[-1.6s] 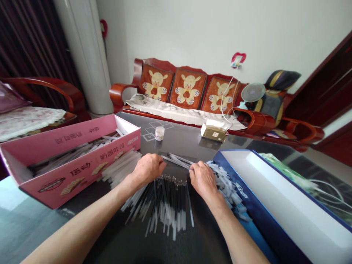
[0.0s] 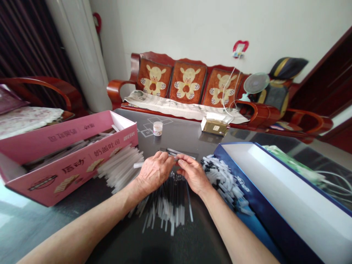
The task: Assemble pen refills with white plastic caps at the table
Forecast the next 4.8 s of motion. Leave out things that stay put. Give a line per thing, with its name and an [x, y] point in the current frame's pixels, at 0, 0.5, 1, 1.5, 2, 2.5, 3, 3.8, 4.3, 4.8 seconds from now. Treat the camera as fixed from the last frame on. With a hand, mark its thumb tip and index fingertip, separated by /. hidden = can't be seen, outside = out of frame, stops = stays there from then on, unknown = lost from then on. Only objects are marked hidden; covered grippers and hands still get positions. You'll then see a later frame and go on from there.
translucent pen with black tip: [156, 164] [155, 164] [156, 164] [156, 165] [156, 165] [157, 165] [153, 165] [156, 165] [150, 163] [150, 155]
left hand: [170, 163]/[169, 165] [170, 163]/[169, 166] [171, 164]/[169, 166] [171, 165]/[168, 166] [171, 165]/[169, 168] [171, 166]/[168, 168] [168, 163]/[170, 162] [171, 166]/[172, 166] [172, 164]/[168, 165] [164, 157]/[171, 153]
right hand: [181, 160]/[177, 157] [180, 160]/[176, 158] [181, 158]/[177, 160] [181, 157]/[177, 163] [179, 158]/[176, 165] [178, 158]/[176, 166] [195, 162]/[192, 160] [177, 164]/[175, 165] [180, 166]/[176, 158] [183, 179]/[183, 178]

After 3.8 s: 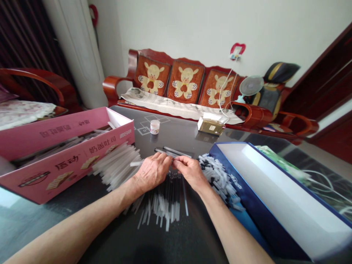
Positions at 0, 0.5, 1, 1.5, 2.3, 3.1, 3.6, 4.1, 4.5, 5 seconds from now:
translucent pen with black tip: [153, 163] [147, 160] [147, 152] [172, 154] [171, 161] [169, 167] [167, 165] [136, 156] hidden hidden
left hand: [168, 164]/[169, 164] [169, 162]/[165, 163] [161, 155]/[168, 151] [169, 152]/[169, 150] [175, 163]/[171, 168] [180, 164]/[173, 177] [178, 162]/[179, 169] [147, 156]/[151, 153] [142, 159]/[147, 159] [143, 157]/[146, 158]
right hand: [174, 161]/[172, 162] [176, 163]/[172, 156] [179, 176]/[179, 175] [187, 152]/[185, 156] [184, 157]/[183, 154] [183, 156]/[179, 156] [200, 150]/[196, 150] [177, 165]/[174, 161] [193, 158]/[193, 155] [228, 171]/[226, 170]

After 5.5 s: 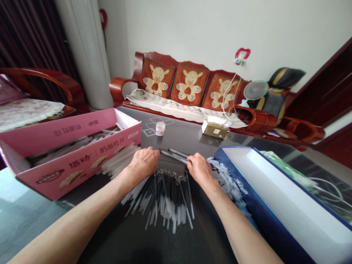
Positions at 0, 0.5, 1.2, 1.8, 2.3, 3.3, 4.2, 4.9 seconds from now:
translucent pen with black tip: [174, 157] [166, 149] [159, 158] [158, 161] stops
left hand: [155, 158]/[155, 159] [167, 143]/[164, 145] [175, 160]/[173, 158] [172, 160]/[169, 163] stops
right hand: [188, 161]/[186, 163] [177, 159]/[176, 162] [183, 153]/[179, 156] [180, 156]/[177, 158] [182, 155]/[178, 155] [182, 155]/[178, 162] stops

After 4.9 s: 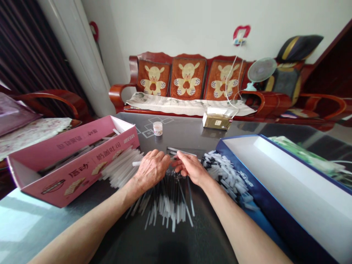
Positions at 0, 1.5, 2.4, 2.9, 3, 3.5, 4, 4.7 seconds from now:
translucent pen with black tip: [154, 162] [150, 161] [152, 162] [148, 157] [146, 157] [145, 157] [151, 154] [168, 148]
left hand: [168, 161]/[165, 164] [162, 161]/[173, 155] [169, 161]/[168, 158] [169, 161]/[167, 160] [166, 159]/[167, 156] [161, 154]/[165, 149] [165, 154]/[170, 142] [164, 150]/[162, 147]
right hand: [176, 153]/[173, 159] [215, 153]/[213, 156] [182, 157]/[180, 159] [177, 161]/[173, 162] [186, 163]/[182, 164] [192, 172]/[195, 176] [189, 167]/[189, 173] [183, 147]/[182, 148]

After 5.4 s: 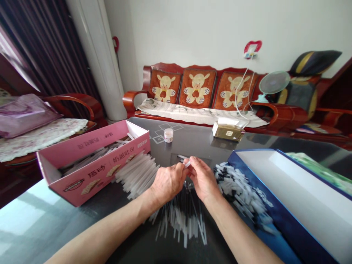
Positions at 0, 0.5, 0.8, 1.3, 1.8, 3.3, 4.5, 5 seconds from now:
translucent pen with black tip: [180, 168] [180, 173] [163, 163] [138, 157] hidden hidden hidden hidden
translucent pen with black tip: [195, 165] [195, 165] [195, 165] [195, 165] [195, 165] [186, 153] [172, 166] [173, 166]
left hand: [185, 170]/[182, 172] [192, 169]/[191, 183] [176, 159]/[175, 159] [144, 153]/[144, 157] [155, 155]/[151, 160] [183, 155]/[180, 152] [191, 166]/[188, 165] [190, 166]/[187, 165]
right hand: [192, 158]/[191, 159] [202, 154]/[200, 154] [206, 155]/[203, 153] [194, 161]/[194, 156] [219, 162]/[216, 160] [193, 165]/[191, 164] [195, 161]/[191, 163] [195, 162]/[192, 164]

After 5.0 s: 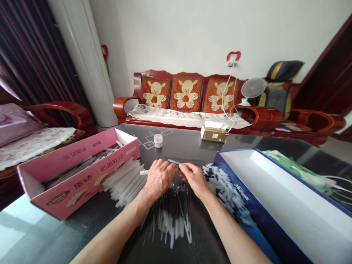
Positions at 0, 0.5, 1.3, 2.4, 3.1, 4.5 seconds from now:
translucent pen with black tip: [159, 171] [159, 171] [159, 171] [158, 171] [160, 173] [142, 160]
left hand: [176, 170]/[174, 169] [176, 169]/[174, 169] [176, 170]/[174, 170] [177, 171]/[175, 169] [176, 172]/[177, 167] [161, 158]/[164, 155]
right hand: [180, 165]/[178, 168] [180, 166]/[178, 168] [181, 164]/[178, 170] [200, 169]/[199, 170] [183, 169]/[180, 168] [176, 190]/[173, 191]

